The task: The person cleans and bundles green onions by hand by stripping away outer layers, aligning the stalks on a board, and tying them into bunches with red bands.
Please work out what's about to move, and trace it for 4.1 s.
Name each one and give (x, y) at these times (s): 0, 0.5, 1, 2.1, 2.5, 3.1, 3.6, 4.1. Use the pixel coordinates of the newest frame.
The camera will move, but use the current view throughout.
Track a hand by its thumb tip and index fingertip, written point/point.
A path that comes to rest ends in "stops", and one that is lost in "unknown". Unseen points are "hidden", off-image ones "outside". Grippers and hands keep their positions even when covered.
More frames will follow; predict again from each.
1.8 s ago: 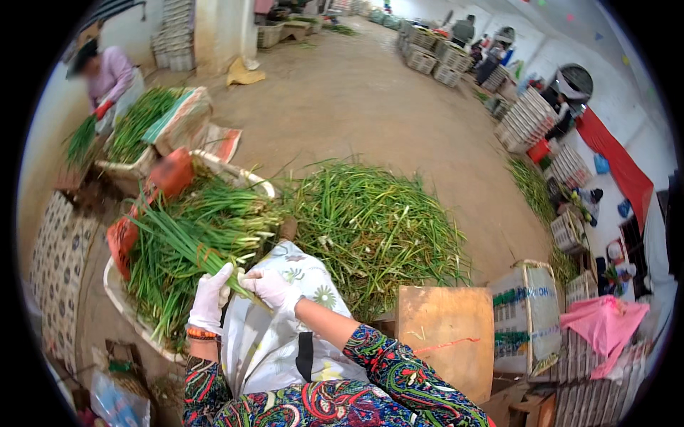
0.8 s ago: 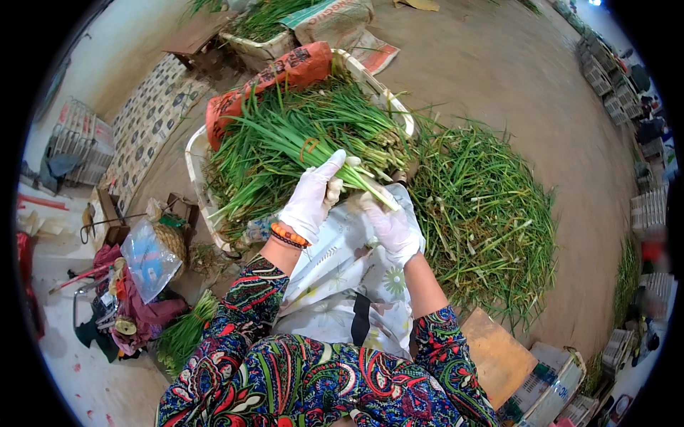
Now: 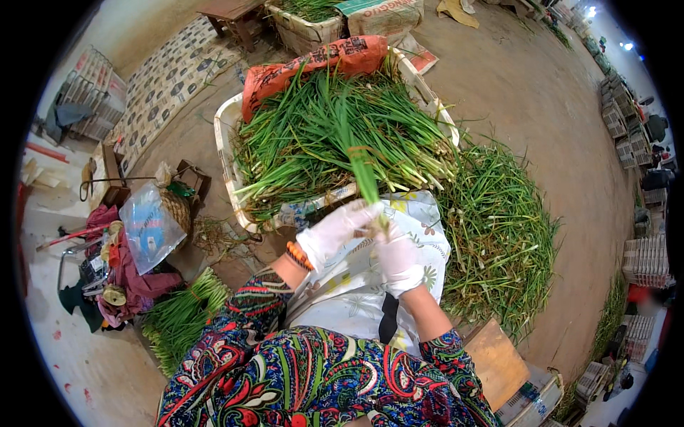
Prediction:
bunch of green onions: (361, 169) (356, 186) (351, 201) (310, 195) (312, 198) (279, 194) (285, 199) (307, 200)
green onion stalk: hidden hidden hidden hidden hidden (367, 157) (379, 170) (340, 222)
left hand: (377, 208)/(385, 211) (325, 239)/(341, 248) (282, 209)/(292, 212) (329, 220)/(351, 223) (338, 227)/(358, 233) (308, 210)/(322, 208) (318, 217)/(340, 214) (332, 216)/(344, 221)
right hand: (371, 226)/(375, 226) (376, 189)/(391, 158) (509, 215)/(502, 209) (344, 234)/(337, 240) (331, 247)/(336, 259) (377, 170)/(383, 194) (395, 196)/(391, 229) (368, 263)/(357, 290)

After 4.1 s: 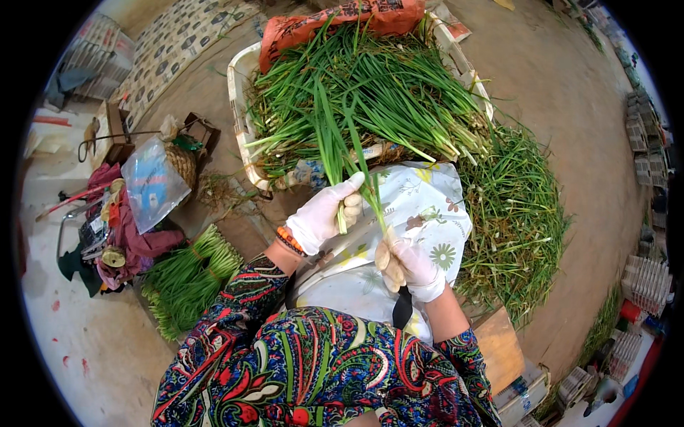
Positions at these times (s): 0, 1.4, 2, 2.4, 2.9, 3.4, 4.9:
bunch of green onions: (331, 158) (342, 165) (319, 164) (289, 143) (322, 162) (311, 138) (364, 151)
green onion stalk: (369, 187) (361, 165) hidden hidden hidden hidden hidden
left hand: (358, 178)/(371, 186) (363, 196)/(382, 206) (331, 197)/(346, 212) (309, 162)/(330, 157) (348, 191)/(368, 195) (329, 156)/(357, 149) (383, 187)/(390, 190)
right hand: (394, 236)/(379, 264) (359, 222)/(358, 228) (431, 157)/(423, 171) (447, 182)/(453, 178) (371, 207)/(379, 210) (460, 152)/(467, 156) (394, 215)/(394, 202)

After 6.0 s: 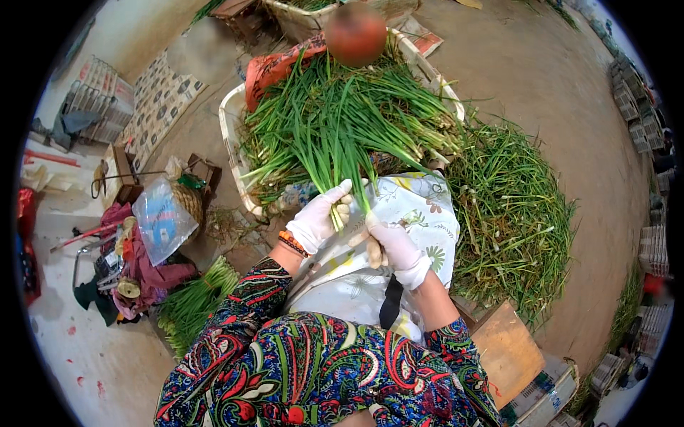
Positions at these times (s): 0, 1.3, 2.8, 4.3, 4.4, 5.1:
bunch of green onions: (321, 165) (318, 167) (311, 161) (326, 176) (327, 175) (334, 174)
left hand: (345, 184)/(357, 186) (344, 181)/(356, 182) (341, 169)/(351, 166) (356, 199)/(360, 202) (356, 199)/(360, 202) (363, 201)/(367, 201)
right hand: (368, 221)/(357, 238) (390, 213)/(382, 220) (446, 217)/(448, 215) (364, 234)/(361, 248) (364, 230)/(362, 244) (373, 218)/(372, 226)

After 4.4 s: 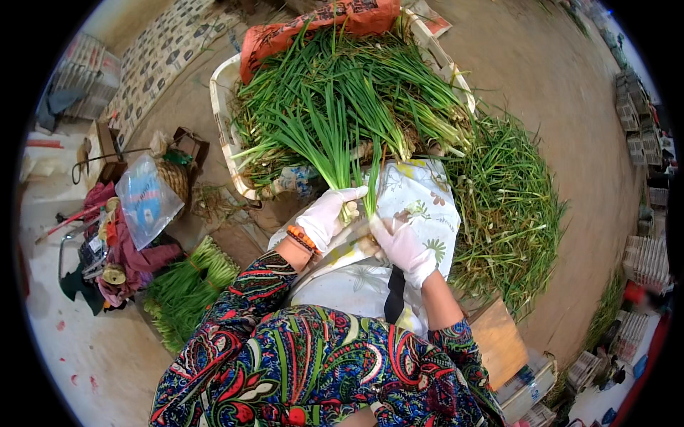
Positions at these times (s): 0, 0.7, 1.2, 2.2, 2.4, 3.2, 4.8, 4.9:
bunch of green onions: (331, 160) (339, 160) (337, 150) (319, 175) (313, 170) (318, 158) (298, 151) (324, 150)
left hand: (361, 188)/(365, 191) (369, 191)/(372, 191) (368, 181)/(369, 179) (346, 213)/(358, 213) (327, 198)/(344, 200) (334, 182)/(346, 179) (340, 191)/(348, 179) (359, 188)/(365, 186)
right hand: (370, 222)/(366, 236) (378, 209)/(376, 216) (395, 203)/(389, 211) (367, 226)/(365, 243) (372, 222)/(381, 209) (456, 202)/(463, 186) (428, 212)/(426, 199) (424, 206)/(426, 196)

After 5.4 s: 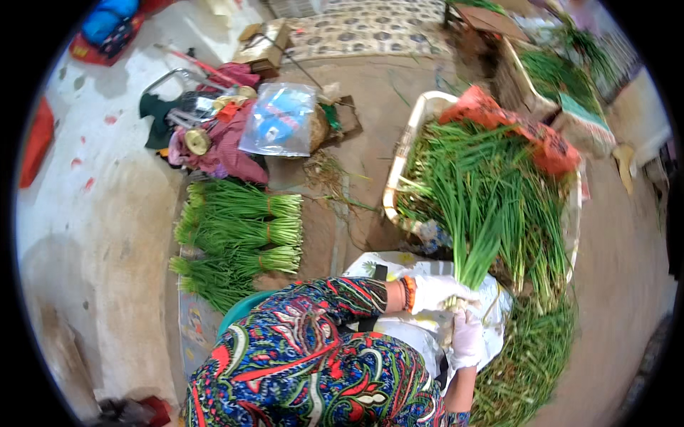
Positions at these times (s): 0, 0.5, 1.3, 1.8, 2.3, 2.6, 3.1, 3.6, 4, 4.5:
bunch of green onions: (473, 251) (461, 251) (454, 223) (461, 243) (456, 196) (457, 223) (455, 227) (462, 234) (460, 228) (459, 219)
left hand: (477, 294)/(479, 299) (460, 282)/(468, 289) (450, 259)/(452, 267) (400, 271)/(394, 287) (442, 218)/(445, 228) (439, 240)/(446, 251) (444, 251)/(447, 262) (454, 285)/(462, 282) (467, 258)/(472, 263) (463, 249)/(471, 253)
right hand: (456, 313)/(455, 313) (451, 309)/(444, 313) (499, 262)/(500, 273) (503, 221)/(478, 221) (500, 262)/(497, 261) (525, 250)/(523, 250) (474, 286)/(458, 294) (449, 293)/(452, 293) (476, 314)/(463, 320) (517, 357)/(520, 354)

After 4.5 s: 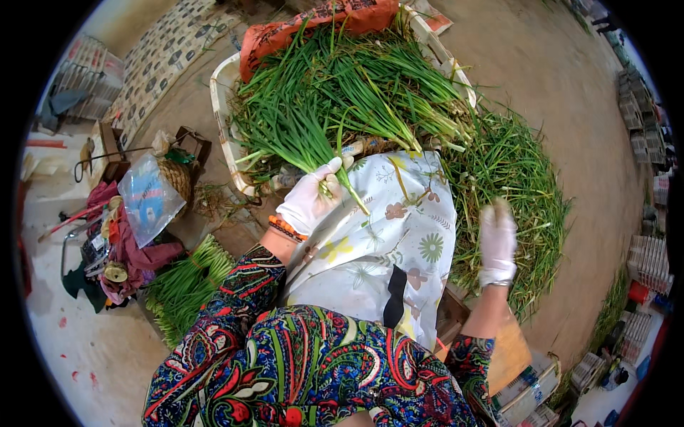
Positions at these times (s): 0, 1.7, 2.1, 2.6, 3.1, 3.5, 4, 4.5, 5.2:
bunch of green onions: (303, 141) (298, 153) (313, 165) (299, 167) (305, 159) (315, 161) (322, 165) (307, 149) (304, 171)
green onion stalk: hidden (468, 199) (349, 169) hidden hidden hidden hidden hidden hidden
green onion stalk: hidden hidden hidden (380, 122) (391, 122) (354, 177) (348, 183) (348, 181) hidden
left hand: (332, 162)/(343, 159) (332, 174)/(343, 172) (344, 195)/(354, 189) (326, 190)/(334, 199) (329, 184)/(340, 189) (344, 183)/(357, 184) (346, 195)/(354, 195) (336, 170)/(351, 165) (332, 197)/(344, 193)
right hand: (482, 214)/(485, 207) (464, 218)/(457, 220) (367, 206)/(364, 219) (385, 187)/(389, 174) (415, 152)/(421, 166) (381, 220)/(386, 217) (358, 199)/(359, 206) (435, 212)/(421, 214) (378, 203)/(383, 206)

